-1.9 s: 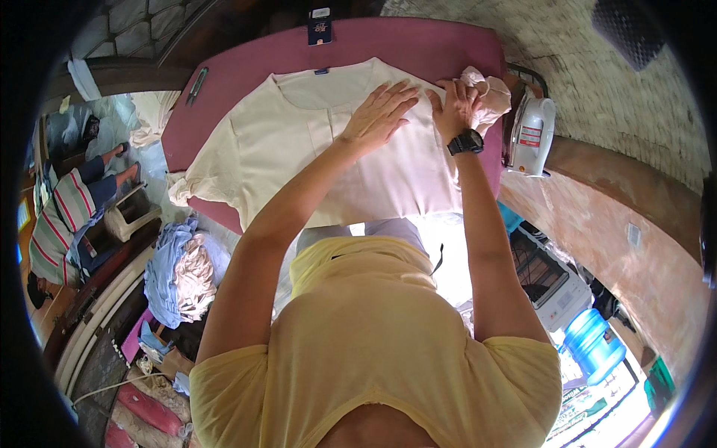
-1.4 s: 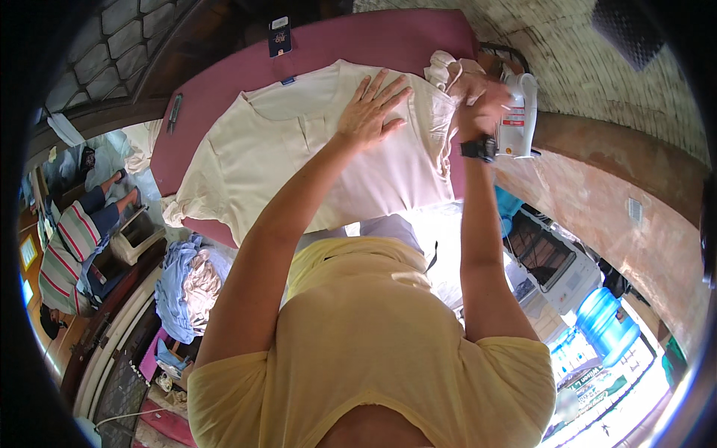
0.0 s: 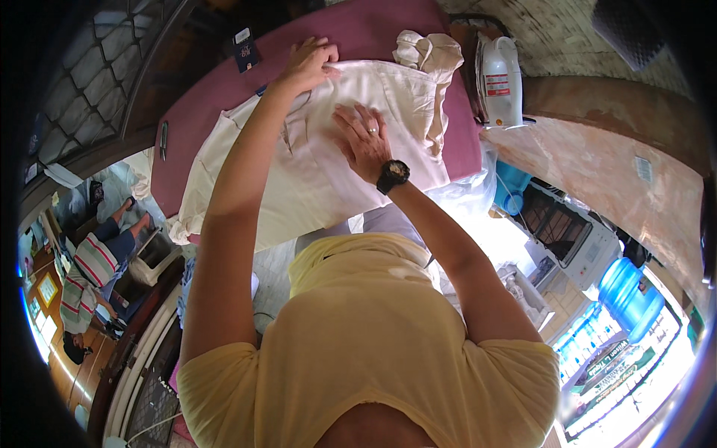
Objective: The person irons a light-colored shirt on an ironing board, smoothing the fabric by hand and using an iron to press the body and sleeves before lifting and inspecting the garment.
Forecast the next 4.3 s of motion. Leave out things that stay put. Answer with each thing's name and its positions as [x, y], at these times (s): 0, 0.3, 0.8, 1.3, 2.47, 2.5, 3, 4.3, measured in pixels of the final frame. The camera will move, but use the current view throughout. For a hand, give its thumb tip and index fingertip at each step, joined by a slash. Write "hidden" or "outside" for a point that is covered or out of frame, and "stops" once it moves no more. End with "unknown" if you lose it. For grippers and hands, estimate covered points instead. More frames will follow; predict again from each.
cream long-sleeved shirt: [318, 155] [316, 151] [316, 151] [312, 155] [305, 156] stops
white clothes iron: [499, 83] [499, 83] [504, 87] [386, 145] [352, 89] [347, 87] [324, 70] [278, 144]
left hand: [340, 67]/[334, 54] [340, 76]/[350, 64] [378, 101]/[384, 83] [378, 67]/[374, 55] [300, 75]/[297, 57] [295, 77]/[291, 60] [302, 113]/[294, 113] [239, 111]/[227, 111]
right hand: [338, 144]/[332, 119] [343, 142]/[339, 117] [506, 54]/[515, 67] [375, 133]/[406, 114] [329, 77]/[359, 52] [323, 78]/[352, 50] [297, 63]/[328, 35] [267, 153]/[272, 117]

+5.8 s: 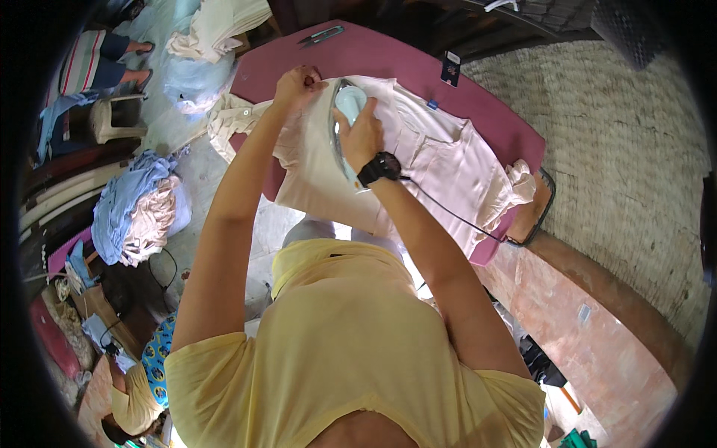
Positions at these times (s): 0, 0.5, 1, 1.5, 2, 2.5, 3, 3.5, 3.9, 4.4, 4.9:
cream long-sleeved shirt: [387, 157] [389, 166] [389, 166] [389, 166] [385, 167] [388, 168] [392, 168] [391, 172] [393, 172] [391, 167] [383, 162]
white clothes iron: [352, 128] [447, 175] [480, 153] [481, 133] [475, 134] [463, 119] [449, 103] [441, 96] [437, 94] [462, 90] [478, 134]
left hand: [325, 84]/[316, 82] [390, 60]/[380, 51] [450, 74]/[445, 65] [436, 156]/[454, 152] [387, 88]/[375, 75] [387, 84]/[372, 80] [384, 76]/[377, 73] [370, 74]/[374, 71] [371, 77]/[375, 73] [372, 75]/[371, 71] [370, 73]/[369, 70]
right hand: [336, 110]/[370, 97] [438, 172]/[464, 153] [477, 146]/[496, 134] [474, 125]/[490, 109] [473, 136]/[487, 114] [456, 119]/[468, 101] [439, 104]/[449, 85] [429, 98]/[437, 78] [425, 96]/[433, 73] [446, 78]/[462, 70] [470, 119]/[489, 119]

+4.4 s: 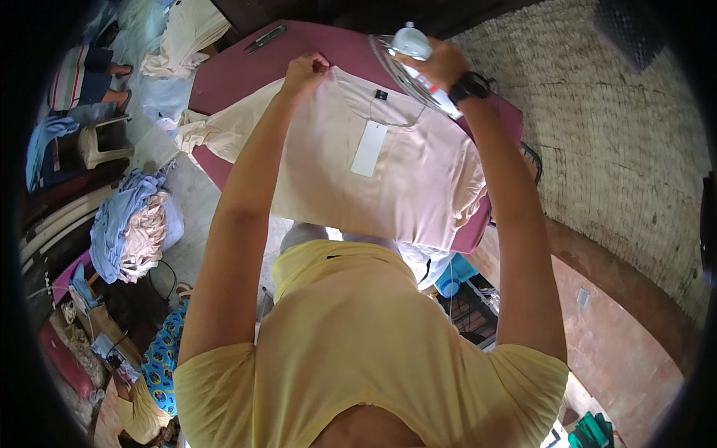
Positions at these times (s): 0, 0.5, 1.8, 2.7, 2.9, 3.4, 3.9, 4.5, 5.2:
white clothes iron: [418, 69] [445, 114] [413, 182] [442, 146] [436, 149] [440, 156] [441, 157] [423, 182] [446, 181]
left hand: [326, 68]/[326, 65] [324, 67]/[323, 64] [436, 110]/[433, 98] [387, 128]/[381, 123] [387, 129]/[379, 125] [386, 130]/[379, 124] [388, 131]/[380, 125] [380, 130]/[378, 125] [432, 105]/[426, 95]
right hand: [396, 59]/[416, 49] [431, 99]/[456, 97] [399, 173]/[424, 177] [429, 140]/[449, 126] [424, 149]/[440, 132] [429, 161]/[444, 145] [431, 164]/[446, 146] [411, 191]/[429, 176] [438, 166]/[454, 179]

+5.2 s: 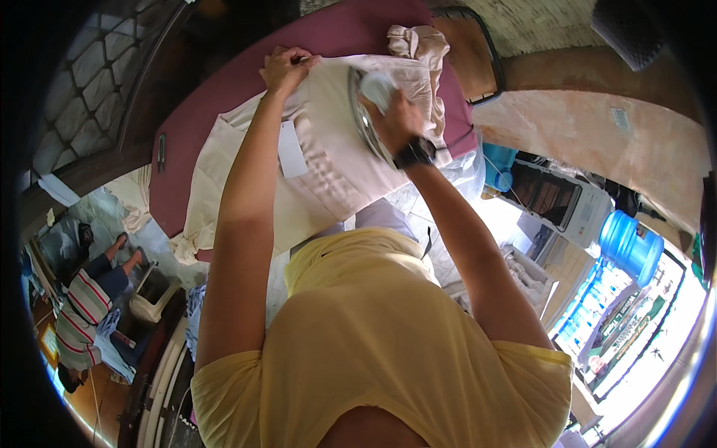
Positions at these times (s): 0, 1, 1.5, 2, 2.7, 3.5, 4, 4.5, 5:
cream long-sleeved shirt: [314, 151] [319, 146] [319, 146] [309, 153] [313, 169] [179, 86] [263, 231] [266, 180] [283, 166]
white clothes iron: [379, 110] [486, 160] [472, 57] [480, 65] stops
left hand: [318, 59]/[307, 57] [271, 77]/[258, 64] [232, 253]/[220, 259] [259, 258]/[256, 252] [245, 287]/[246, 273] unknown
right hand: [363, 104]/[391, 98] [476, 155]/[488, 144] [457, 32]/[475, 33] [463, 142]/[472, 141] [511, 173]/[500, 168] unknown

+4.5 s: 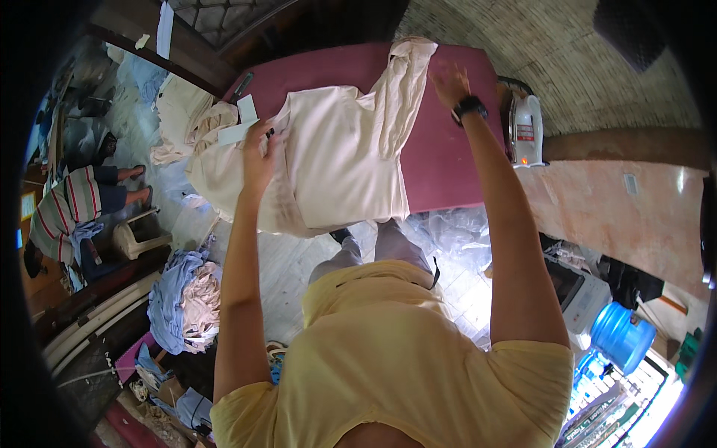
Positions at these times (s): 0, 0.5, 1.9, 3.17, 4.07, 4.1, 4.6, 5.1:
cream long-sleeved shirt: [319, 157] [336, 155] [344, 154] [359, 147] [360, 139] [360, 139] [351, 144] [353, 141]
left hand: [274, 136]/[272, 123] [298, 88]/[298, 86] [374, 80]/[372, 77] [408, 82]/[410, 71] [359, 83]/[357, 78] [354, 83]/[354, 77] [414, 108]/[417, 88] [415, 105]/[415, 82]
right hand: [427, 76]/[441, 60] [464, 94]/[470, 86] [446, 120]/[452, 125] [453, 129]/[454, 112] [418, 115]/[432, 95] [419, 114]/[433, 96] [442, 108]/[448, 107] [442, 113]/[465, 115]

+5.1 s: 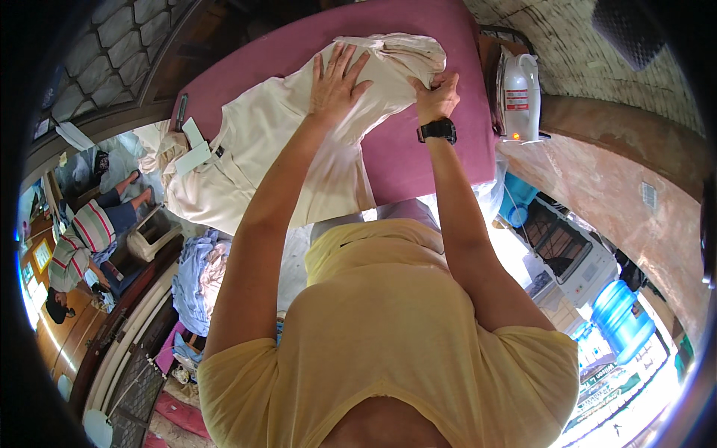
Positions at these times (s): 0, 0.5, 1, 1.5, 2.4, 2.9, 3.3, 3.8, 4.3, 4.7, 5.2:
cream long-sleeved shirt: [298, 146] [292, 148] [296, 149] [293, 146] [284, 160] [278, 157] [284, 154] [289, 155] [274, 162] [284, 157] [295, 149]
white clothes iron: [518, 97] [518, 97] [518, 97] [518, 97] [473, 82] [330, 88] [333, 75] [320, 100] [258, 84] [354, 127] [345, 111]
left hand: [370, 80]/[365, 52] [385, 94]/[389, 70] [328, 67]/[314, 63] [371, 89]/[369, 75] [357, 49]/[373, 54] [279, 62]/[279, 60] [274, 85]/[262, 88] [265, 86]/[260, 85] [312, 137]/[304, 141] [369, 173]/[362, 174] [318, 56]/[309, 37]
right hand: [409, 80]/[438, 80] [397, 79]/[408, 73] [357, 89]/[362, 60] [361, 92]/[373, 57] [460, 65]/[478, 55] [312, 99]/[335, 70] [315, 76]/[342, 51] [311, 113]/[325, 85] [232, 83]/[261, 63] [345, 137]/[357, 114] [330, 114]/[352, 103]

